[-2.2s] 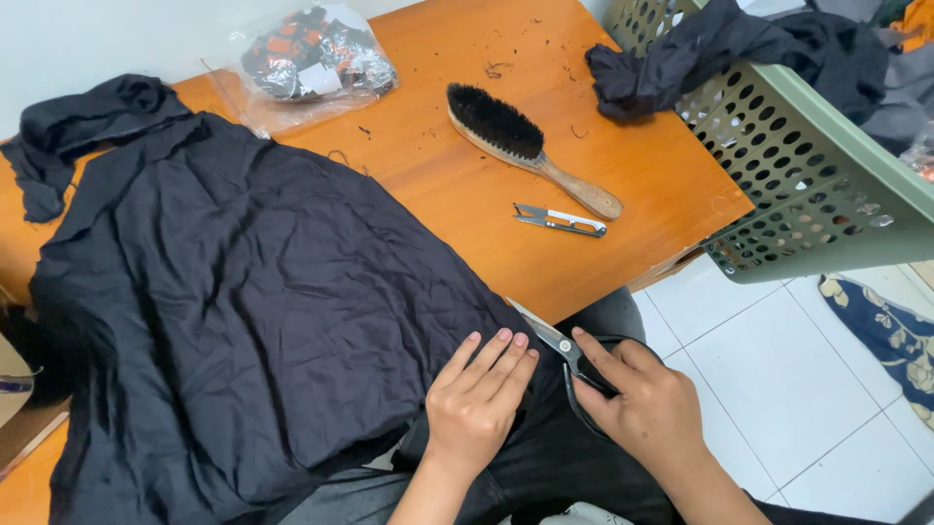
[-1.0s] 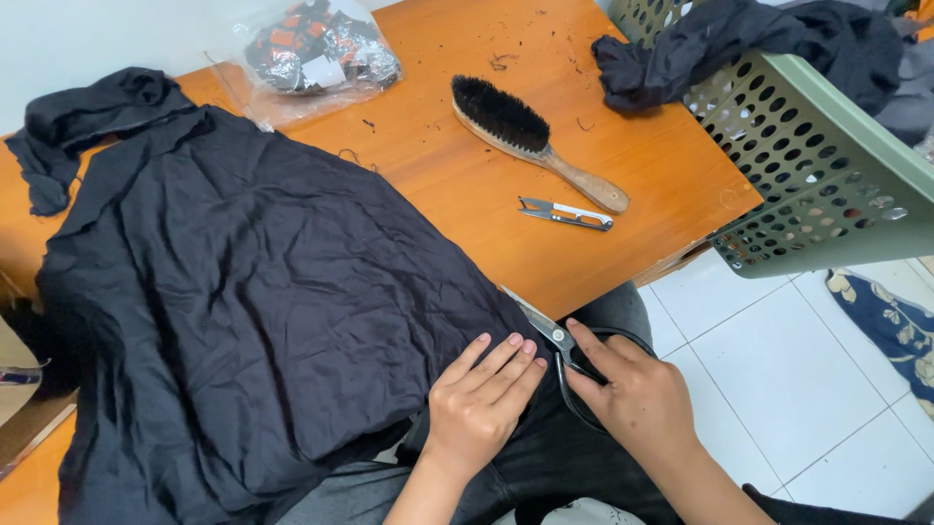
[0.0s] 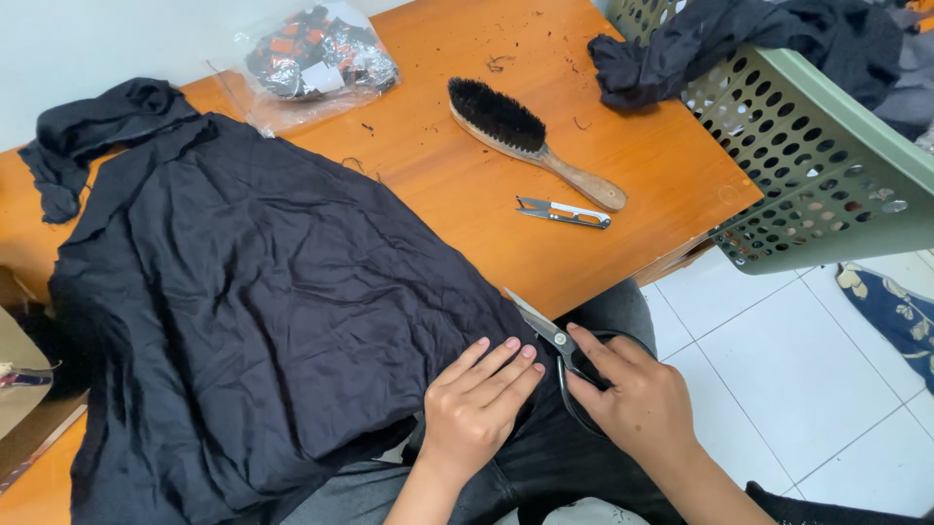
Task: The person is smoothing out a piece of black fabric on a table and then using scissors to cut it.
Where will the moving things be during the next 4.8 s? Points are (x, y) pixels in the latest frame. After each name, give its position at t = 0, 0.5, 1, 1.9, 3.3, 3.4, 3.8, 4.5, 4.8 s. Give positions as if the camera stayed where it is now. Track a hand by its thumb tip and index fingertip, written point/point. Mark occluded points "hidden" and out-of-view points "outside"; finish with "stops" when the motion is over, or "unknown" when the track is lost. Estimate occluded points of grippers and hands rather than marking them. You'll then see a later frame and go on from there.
left hand: (525, 371)/(541, 369) (520, 317)/(489, 264) (522, 321)/(462, 278) (522, 323)/(460, 277) (519, 329)/(458, 280) (518, 329)/(459, 280) (518, 333)/(461, 283) (497, 319)/(447, 273) (499, 323)/(444, 274)

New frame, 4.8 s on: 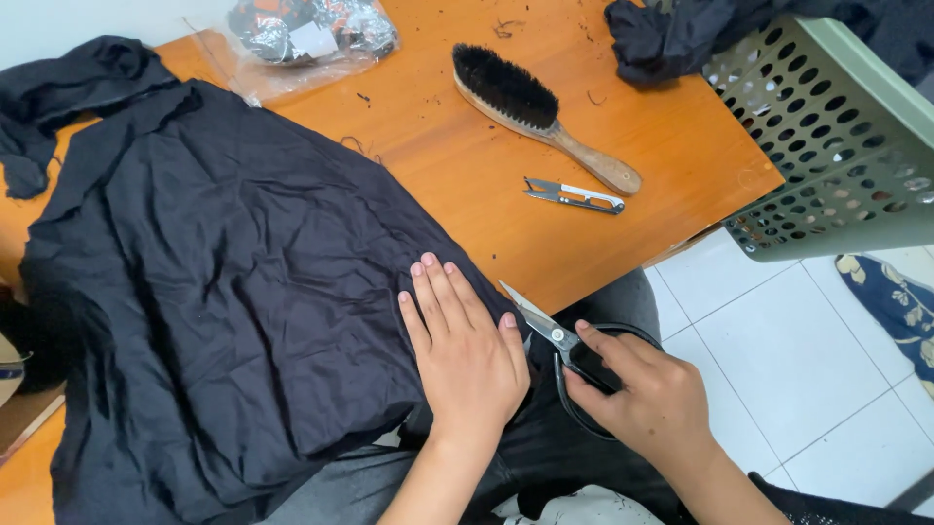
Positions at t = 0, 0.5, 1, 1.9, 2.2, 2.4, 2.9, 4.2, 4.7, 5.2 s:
left hand: (508, 317)/(450, 265) (507, 316)/(447, 264) (507, 317)/(448, 266) (508, 336)/(447, 285) (509, 336)/(447, 285) (510, 336)/(445, 286) (509, 340)/(446, 286) (488, 313)/(438, 263) stops
right hand: (570, 364)/(581, 329) (574, 363)/(582, 329) (566, 361)/(573, 322) (566, 372)/(576, 342) (552, 363)/(565, 330) (553, 371)/(564, 331) (551, 369)/(564, 329) (577, 392)/(566, 325) (556, 370)/(564, 315) (558, 360)/(564, 318)

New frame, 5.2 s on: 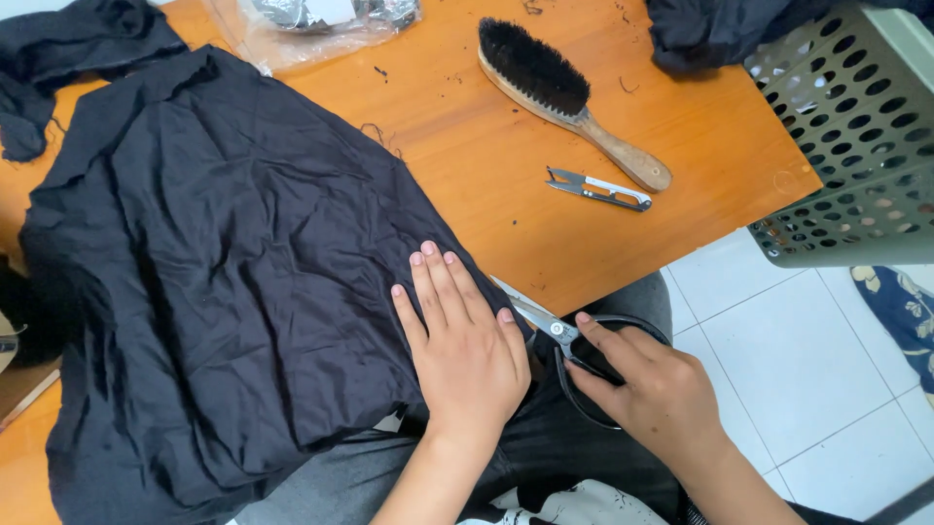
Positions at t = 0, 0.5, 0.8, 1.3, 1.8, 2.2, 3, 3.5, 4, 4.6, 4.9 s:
large black-handled scissors: (565, 335) (562, 338) (558, 344) (559, 343) (599, 341) (607, 344) (623, 346) (603, 345) (562, 318) (553, 326) (546, 333)
left hand: (502, 312)/(448, 254) (502, 314)/(448, 254) (501, 314)/(449, 254) (504, 315)/(450, 256) (494, 314)/(453, 256) (502, 323)/(457, 256) (506, 343)/(462, 256) (501, 339)/(462, 256) (500, 342)/(459, 256) (494, 311)/(452, 254) (483, 305)/(438, 245)
right hand: (572, 361)/(582, 318) (565, 361)/(579, 324) (560, 377)/(576, 333) (560, 375)/(576, 336) (603, 368)/(615, 322) (615, 368)/(623, 324) (631, 374)/(637, 331) (615, 373)/(618, 327) (572, 349)/(581, 299) (556, 356)/(568, 306) (551, 365)/(564, 312)

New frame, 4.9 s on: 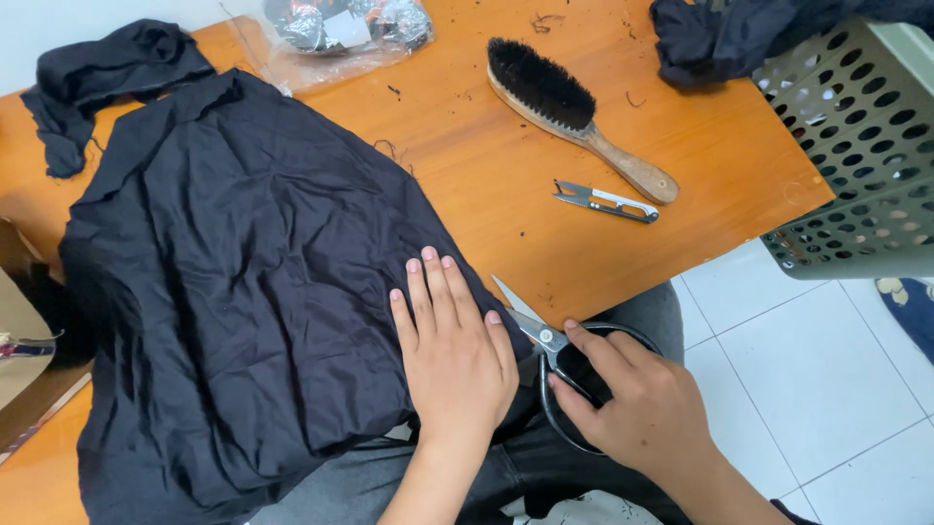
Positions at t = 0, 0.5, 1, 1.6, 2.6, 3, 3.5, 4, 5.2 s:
large black-handled scissors: (553, 343) (538, 330) (538, 330) (540, 326) (531, 318) (528, 324) (521, 316) (520, 321) (515, 309)
left hand: (491, 315)/(447, 257) (497, 323)/(445, 259) (499, 323)/(439, 263) (499, 328)/(439, 263) (502, 333)/(441, 267) (503, 346)/(443, 277) (500, 351)/(444, 278) (476, 293)/(436, 234) (469, 297)/(419, 241)
right hand: (558, 375)/(571, 323) (541, 361)/(553, 312) (542, 363)/(556, 315) (545, 356)/(557, 313) (537, 364)/(548, 300) (541, 368)/(544, 306) (537, 363)/(536, 301) (534, 365)/(536, 312) (529, 350)/(532, 291)

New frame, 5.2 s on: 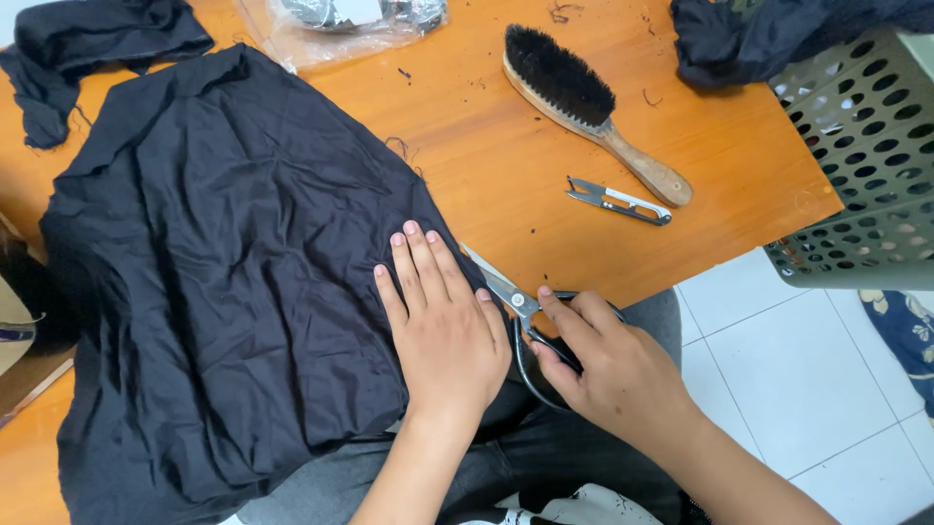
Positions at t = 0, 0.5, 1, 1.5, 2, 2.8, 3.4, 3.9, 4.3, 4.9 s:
large black-handled scissors: (525, 308) (521, 309) (520, 305) (518, 307) (532, 310) (535, 300) (521, 298) (523, 261) (565, 297) (579, 329)
left hand: (480, 294)/(430, 234) (480, 294)/(430, 233) (481, 295)/(424, 236) (483, 298)/(428, 235) (490, 293)/(447, 232) (477, 275)/(443, 212) (476, 278)/(435, 216) (476, 278)/(435, 217) (471, 279)/(437, 213) (500, 293)/(461, 310)
right hand: (538, 351)/(544, 290) (529, 351)/(541, 297) (520, 339)/(542, 289) (520, 340)/(538, 291) (535, 348)/(546, 304) (535, 339)/(531, 286) (524, 335)/(520, 281) (527, 295)/(526, 237) (569, 339)/(579, 278) (584, 367)/(592, 310)

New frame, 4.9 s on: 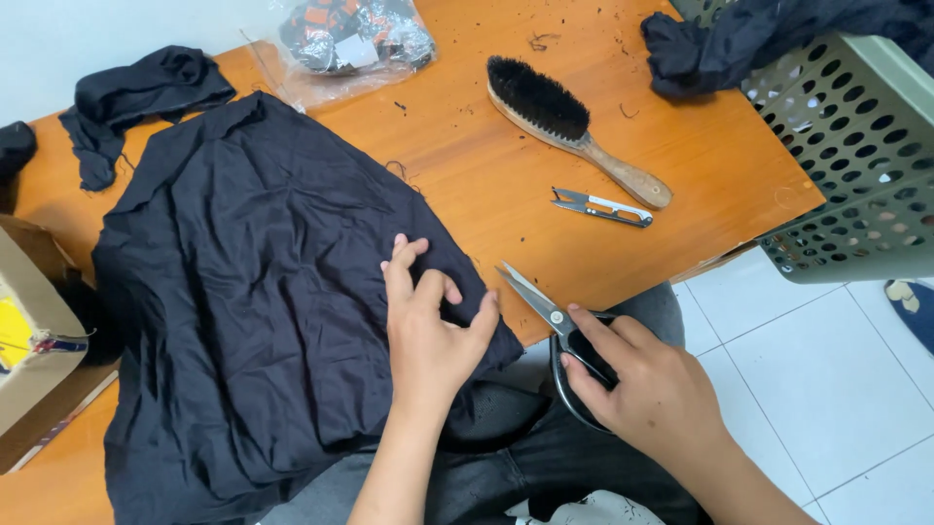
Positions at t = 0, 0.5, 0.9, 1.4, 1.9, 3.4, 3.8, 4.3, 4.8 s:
large black-handled scissors: (563, 325) (570, 326) (539, 336) (514, 307) (536, 318) (491, 279) stops
left hand: (487, 295)/(450, 310) (440, 285)/(452, 306) (425, 277)/(442, 292) (421, 278)/(437, 286) (415, 276)/(432, 277) (448, 271)/(406, 225) (452, 279)/(423, 222) stops
right hand: (571, 361)/(575, 307) (577, 363)/(580, 305) (551, 372)/(548, 317) (519, 345)/(522, 288) (537, 359)/(551, 306) (488, 316)/(504, 266) (492, 316)/(500, 263) (489, 314)/(499, 268) (489, 306)/(494, 264)

